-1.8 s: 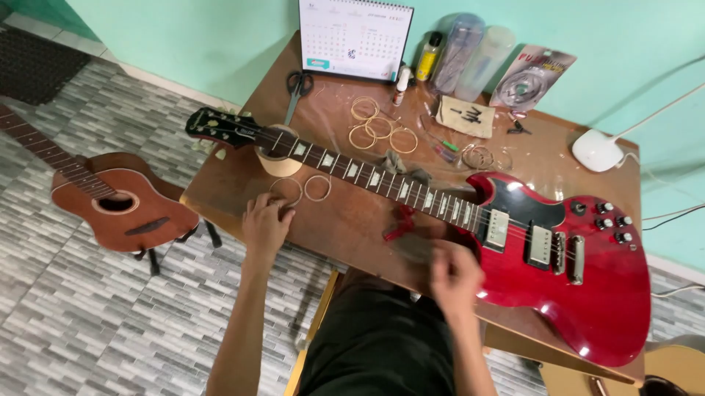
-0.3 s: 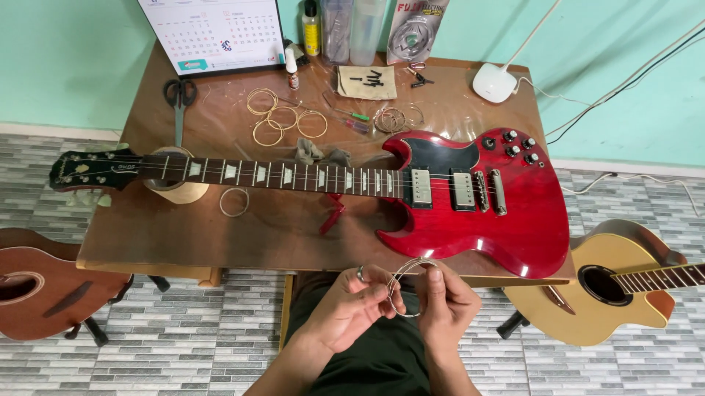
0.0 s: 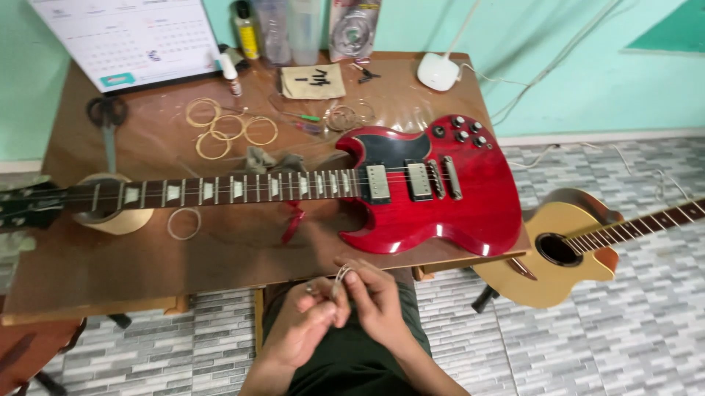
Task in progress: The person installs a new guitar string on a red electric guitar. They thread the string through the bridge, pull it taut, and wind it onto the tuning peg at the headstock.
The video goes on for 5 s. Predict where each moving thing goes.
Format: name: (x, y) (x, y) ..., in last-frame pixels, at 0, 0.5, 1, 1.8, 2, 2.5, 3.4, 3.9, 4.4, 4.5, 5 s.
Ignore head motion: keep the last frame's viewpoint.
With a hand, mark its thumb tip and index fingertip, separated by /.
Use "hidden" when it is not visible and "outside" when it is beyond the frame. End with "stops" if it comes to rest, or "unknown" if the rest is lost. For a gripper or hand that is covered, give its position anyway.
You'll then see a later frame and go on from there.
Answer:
silver guitar string: (343, 282) (320, 292) (324, 288) (320, 292) (322, 291) (319, 261) (328, 262) (334, 275) (338, 265) (341, 266) (334, 267)
left hand: (334, 307)/(339, 306) (320, 297)/(323, 296) (37, 247)/(2, 235) (35, 224)/outside (34, 226)/outside (292, 270)/(319, 267) (298, 275)/(310, 301) (304, 274)/(318, 300) (318, 281)/(333, 289) (323, 283)/(340, 292) (312, 275)/(330, 294)
right hand: (348, 274)/(335, 263) (327, 288)/(319, 280) (329, 271)/(327, 273) (322, 277)/(319, 279) (325, 275)/(323, 278) (337, 257)/(335, 256) (336, 281)/(337, 273) (370, 273)/(378, 258) (342, 283)/(337, 271) (342, 274)/(339, 267) (350, 263)/(357, 244)

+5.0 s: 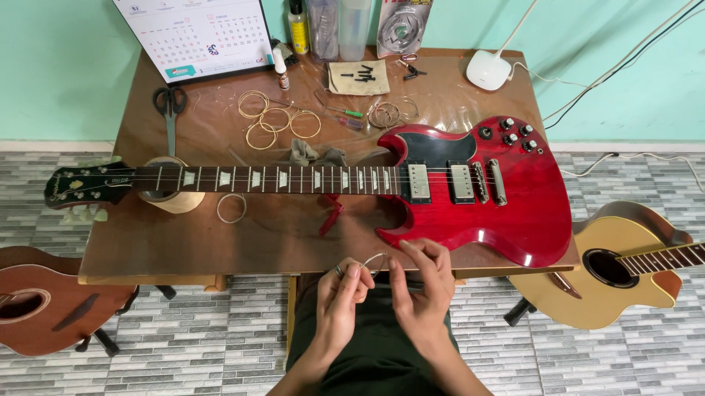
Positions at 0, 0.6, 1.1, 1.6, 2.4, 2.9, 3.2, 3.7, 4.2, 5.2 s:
silver guitar string: (374, 262) (361, 265) (365, 269) (371, 268) (377, 267) (378, 261) (374, 258) (401, 255) (394, 269) (388, 274)
left hand: (355, 268)/(370, 289) (330, 252)/(347, 270) (340, 258)/(357, 275) (346, 264)/(362, 280) (367, 282)/(370, 277) (364, 270)/(376, 264) (350, 252)/(369, 252) (383, 277)/(378, 264) (371, 264)/(377, 258) (376, 261)/(383, 251)
right hand: (394, 260)/(402, 242) (393, 266)/(387, 261) (385, 272)/(383, 270) (383, 265)/(389, 264) (395, 269)/(394, 278) (388, 267)/(390, 269) (391, 269)/(401, 242) (426, 250)/(425, 239) (407, 252)/(405, 233) (399, 262)/(392, 252)

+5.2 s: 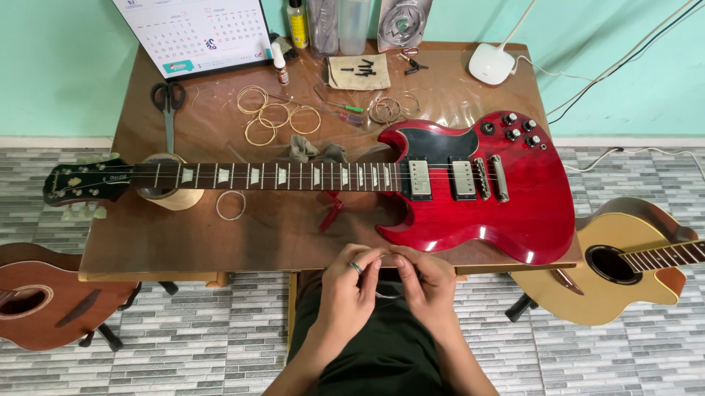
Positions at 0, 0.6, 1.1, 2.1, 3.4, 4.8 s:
silver guitar string: (388, 273) (382, 270) (380, 271) (383, 270) (337, 243) (393, 238)
left hand: (375, 260)/(383, 250) (361, 255)/(369, 235) (385, 264)/(368, 236) (375, 256)/(387, 258) (322, 238)/(331, 229) (374, 288)/(356, 246)
right hand: (399, 261)/(392, 250) (395, 258)/(387, 249) (397, 254)/(390, 247) (406, 244)/(392, 244) (529, 244)/(515, 235) (391, 268)/(389, 279)

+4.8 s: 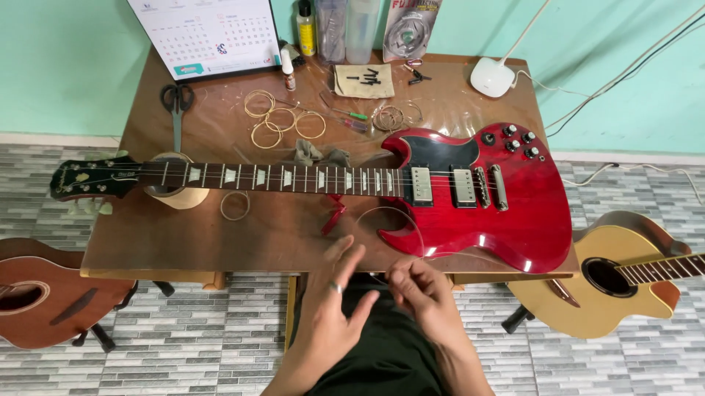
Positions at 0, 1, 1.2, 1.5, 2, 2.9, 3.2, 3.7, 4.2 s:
silver guitar string: (397, 242) (350, 262) (352, 261) (361, 293) (373, 300) (384, 291) (352, 267) (385, 294) (356, 265)
left hand: (377, 290)/(362, 248) (403, 311)/(396, 319) (405, 309)/(402, 311) (404, 314)/(400, 315) (412, 324)/(405, 328) (407, 311)/(404, 319) (405, 311)/(398, 317) (410, 313)/(404, 318) (422, 324)/(423, 317)
right hand: (394, 271)/(391, 282) (415, 310)/(415, 311) (416, 303)/(415, 303) (418, 309)/(415, 308) (426, 324)/(426, 320) (416, 314)/(423, 307) (415, 319)/(417, 320) (417, 315)/(424, 310) (429, 312)/(440, 318)

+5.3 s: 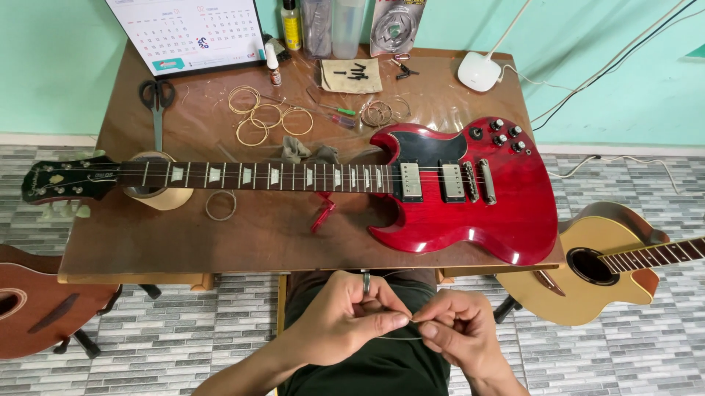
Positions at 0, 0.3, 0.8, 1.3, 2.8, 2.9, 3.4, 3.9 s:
silver guitar string: (397, 308) (402, 307) (379, 285) (349, 257) (349, 259) (348, 254) (349, 251) (371, 266)
left hand: (407, 321)/(407, 323) (406, 310)/(409, 311) (410, 303)/(415, 298) (402, 303)/(405, 299) (407, 314)/(392, 315) (405, 315)/(391, 317) (403, 314)/(402, 315) (359, 271)/(358, 279)
right hand: (422, 327)/(415, 321) (424, 319)/(417, 312) (419, 314)/(419, 309) (418, 305)/(417, 297) (417, 315)/(414, 312) (416, 318)/(413, 315) (424, 321)/(423, 311) (450, 290)/(448, 287)

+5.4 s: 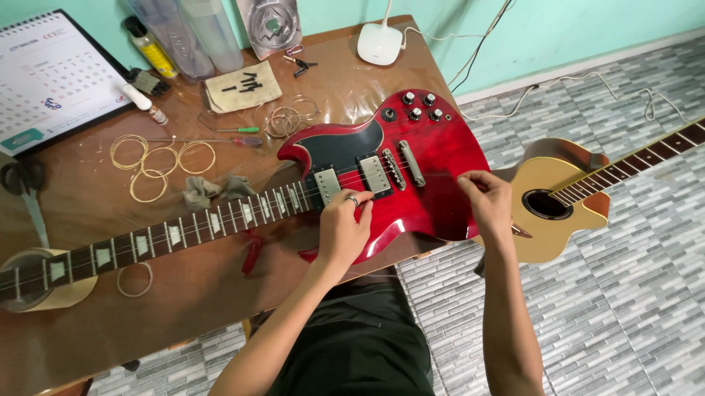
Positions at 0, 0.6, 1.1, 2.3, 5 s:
silver guitar string: (369, 196) (377, 200) (328, 221) (350, 189) hidden
left hand: (370, 202)/(374, 197) (376, 206)/(379, 202) (376, 207)/(379, 203) (408, 179)/(409, 178) unknown
right hand: (460, 179)/(459, 179) (468, 171)/(467, 170) (463, 170)/(462, 168) (445, 166)/(442, 161) (367, 203)/(362, 191)

